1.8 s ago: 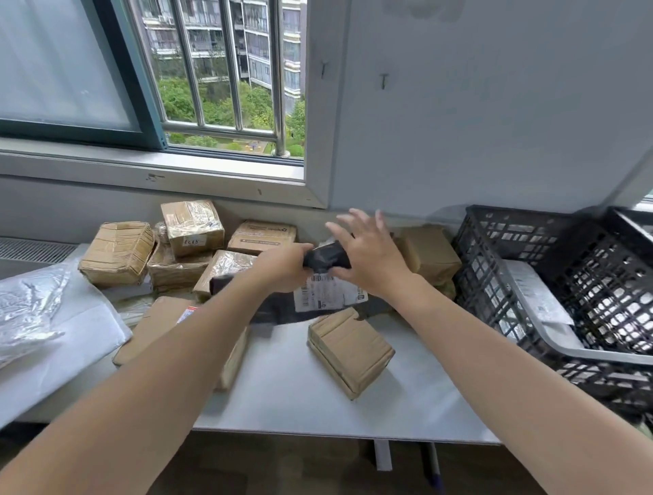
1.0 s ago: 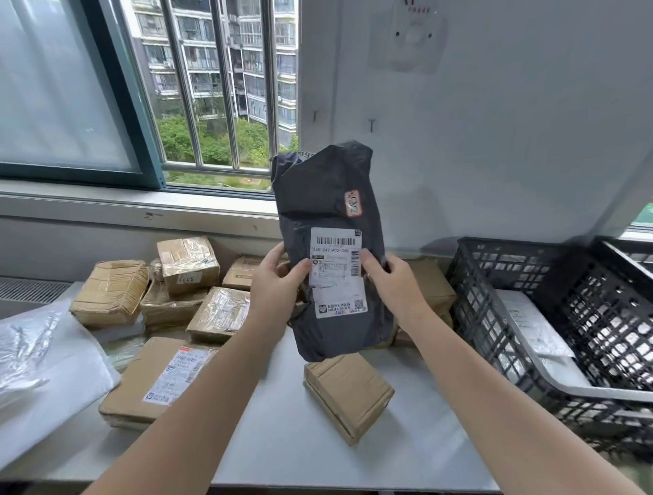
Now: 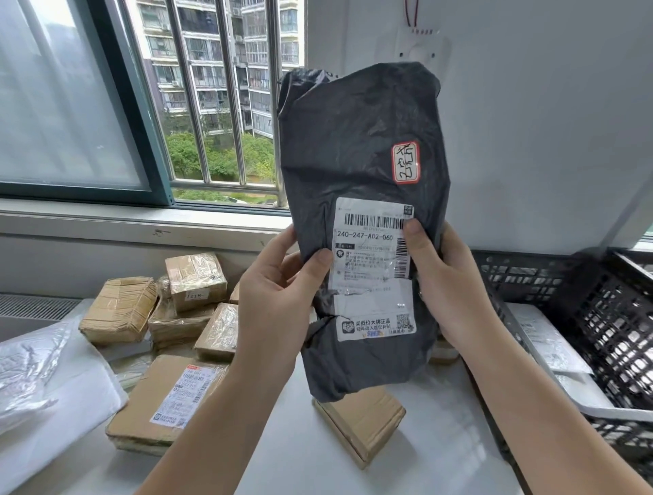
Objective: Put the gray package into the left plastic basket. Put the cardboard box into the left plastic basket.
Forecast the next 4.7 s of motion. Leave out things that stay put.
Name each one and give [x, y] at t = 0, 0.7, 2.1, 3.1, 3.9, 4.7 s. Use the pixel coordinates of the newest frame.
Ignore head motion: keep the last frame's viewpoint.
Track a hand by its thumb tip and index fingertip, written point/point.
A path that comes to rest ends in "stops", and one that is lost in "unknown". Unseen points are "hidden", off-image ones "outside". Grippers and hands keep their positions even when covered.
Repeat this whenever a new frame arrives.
dark gray plastic mailer: [365, 230] [352, 230] [539, 324] [533, 335] [527, 324] [527, 324]
left hand: [326, 256]/[318, 223] [318, 248]/[311, 219] [562, 343]/[515, 301] [554, 354]/[522, 297] [422, 306]/[395, 252] [337, 387]/[306, 333]
right hand: [406, 219]/[392, 219] [382, 232]/[379, 216] [546, 337]/[545, 294] [540, 334]/[531, 299] [438, 288]/[441, 251] [344, 361]/[353, 322]

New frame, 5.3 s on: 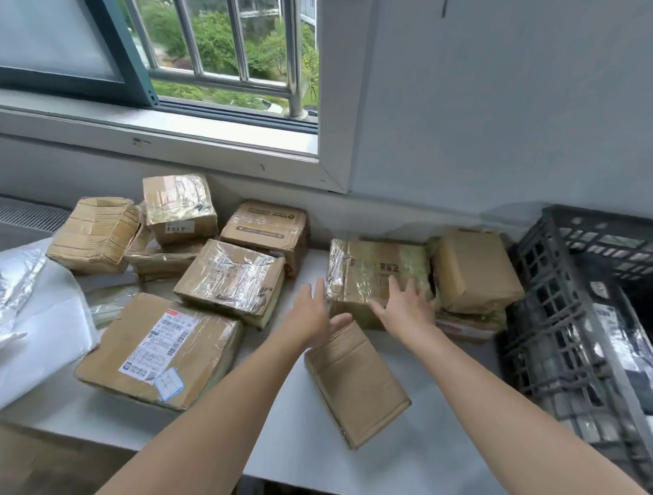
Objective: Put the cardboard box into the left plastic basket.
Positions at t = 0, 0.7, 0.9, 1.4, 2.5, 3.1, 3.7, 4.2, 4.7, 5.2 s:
large taped cardboard box with handwritten label: [377, 278] [355, 260] [348, 240] [364, 226] [314, 196] [303, 158] [320, 146] [306, 14] outside outside
left hand: [351, 313]/[319, 274] [333, 276]/[308, 236] [320, 241]/[295, 204] [322, 261]/[309, 171] [265, 185]/[230, 164] [272, 125]/[231, 98] [300, 138]/[261, 56] [293, 98]/outside [300, 85]/outside [302, 62]/outside
right hand: [369, 297]/[394, 273] [371, 264]/[405, 246] [369, 249]/[399, 220] [413, 183]/[445, 192] [377, 156]/[388, 178] [383, 161]/[391, 199] [386, 150]/[392, 147] [377, 34]/outside [335, 48]/outside outside

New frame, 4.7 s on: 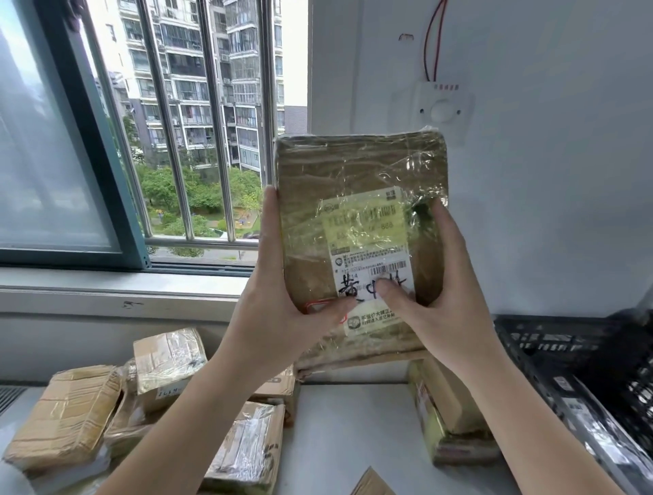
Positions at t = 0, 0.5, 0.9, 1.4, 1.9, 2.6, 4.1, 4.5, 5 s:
large taped cardboard box with handwritten label: [361, 248] [383, 244] [429, 261] [499, 310] outside [643, 391] [591, 398] [589, 389] [589, 389]
left hand: [356, 306]/[271, 184] [367, 303]/[286, 176] [417, 306]/[345, 181] [502, 308]/[420, 224] outside/[608, 265] outside/[571, 328] [629, 401]/[570, 345] [613, 393]/[557, 330] [496, 439]/[449, 360]
right hand: [374, 284]/[435, 199] [407, 279]/[462, 193] [442, 278]/[494, 205] [512, 292]/[535, 244] outside [649, 360]/[644, 334] [589, 384]/[569, 345] [607, 373]/[584, 326] [517, 407]/[501, 346]

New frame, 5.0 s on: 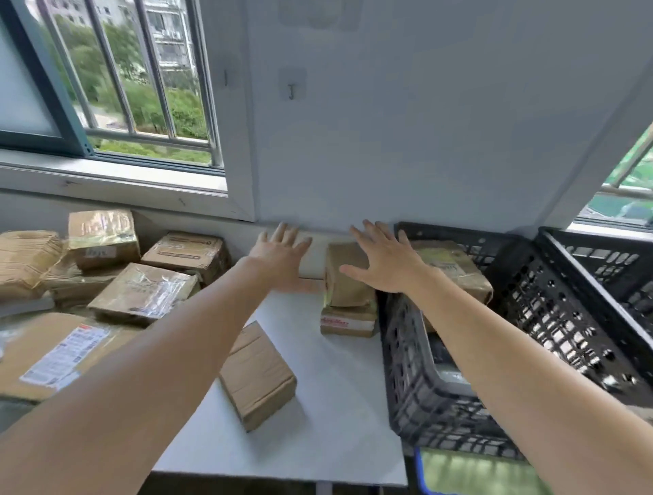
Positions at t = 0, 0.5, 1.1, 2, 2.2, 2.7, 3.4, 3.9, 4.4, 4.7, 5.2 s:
small plain cardboard box: [347, 276] [347, 276] [346, 267] [284, 299] [292, 304] [281, 305] stops
yellow-taped cardboard box with white and red band: [349, 316] [349, 316] [349, 316] [349, 316] [349, 316] [349, 293] [334, 243] [299, 225] [290, 209] [268, 230] [256, 227]
left hand: [321, 286]/[308, 232] [274, 332]/[264, 280] [296, 310]/[283, 267] [261, 321]/[273, 270] [277, 322]/[289, 271] [323, 329]/[323, 286] [314, 263]/[310, 203] [267, 169]/[269, 164] [257, 189]/[265, 188] [260, 211]/[269, 177] [257, 207]/[272, 158]
right hand: [342, 263]/[352, 222] [299, 309]/[323, 268] [326, 281]/[351, 264] [270, 320]/[290, 301] [291, 310]/[311, 287] [337, 318]/[364, 294] [343, 210]/[360, 210] [299, 172]/[322, 158] [307, 156]/[322, 169] [277, 214]/[284, 172] [261, 218]/[273, 174]

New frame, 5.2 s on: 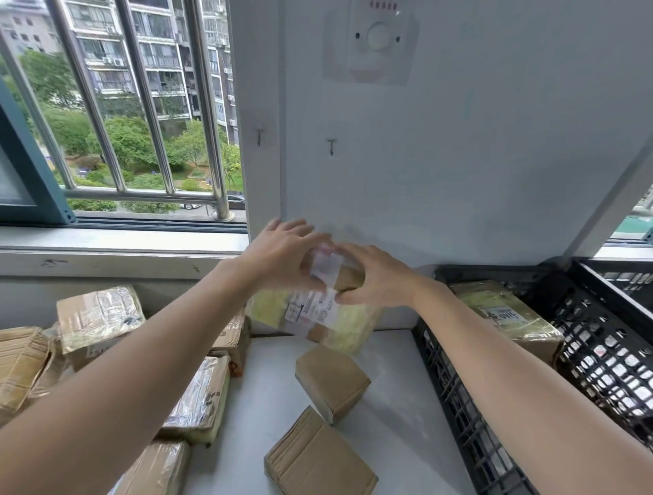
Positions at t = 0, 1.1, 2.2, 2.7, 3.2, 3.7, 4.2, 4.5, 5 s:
yellow-taped cardboard box with white and red band: [314, 303] [319, 234] [348, 229] [390, 232] [514, 224] outside [635, 322] [603, 320] [571, 338]
left hand: [328, 288]/[332, 227] [320, 267]/[263, 200] [343, 270]/[287, 199] [385, 257]/[335, 193] [512, 294]/[457, 174] outside/[651, 248] outside/[591, 291] [623, 352]/[567, 296] [568, 370]/[552, 335]
right hand: [334, 302]/[331, 243] [348, 246]/[361, 199] [358, 238]/[390, 200] [410, 232]/[433, 188] [521, 253]/[576, 169] outside [623, 309]/[622, 294] [623, 363]/[597, 306] [593, 365]/[569, 323]

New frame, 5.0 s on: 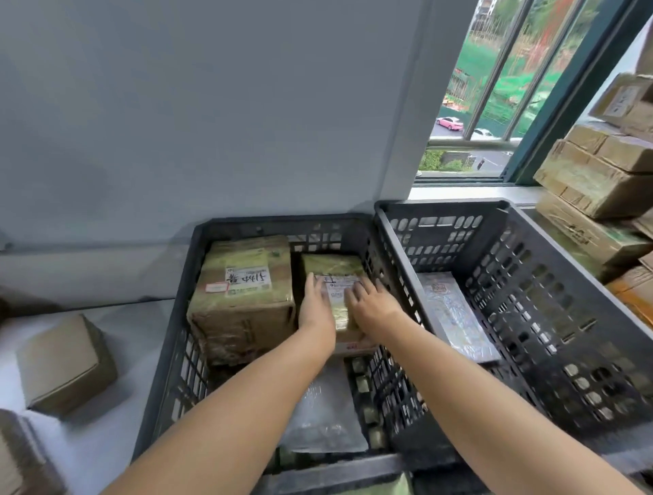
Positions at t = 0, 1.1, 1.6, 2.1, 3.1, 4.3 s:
yellow-taped cardboard box with white and red band: [339, 298] [342, 317] stops
flat creased cardboard box: [22, 457] [22, 457] [22, 457] [22, 457] outside outside
left hand: [324, 335]/[326, 295] [342, 324]/[331, 265] [274, 259]/[244, 208] outside outside outside
right hand: [360, 327]/[349, 280] [354, 326]/[341, 270] [299, 271]/[311, 212] [5, 314]/[33, 235] outside outside

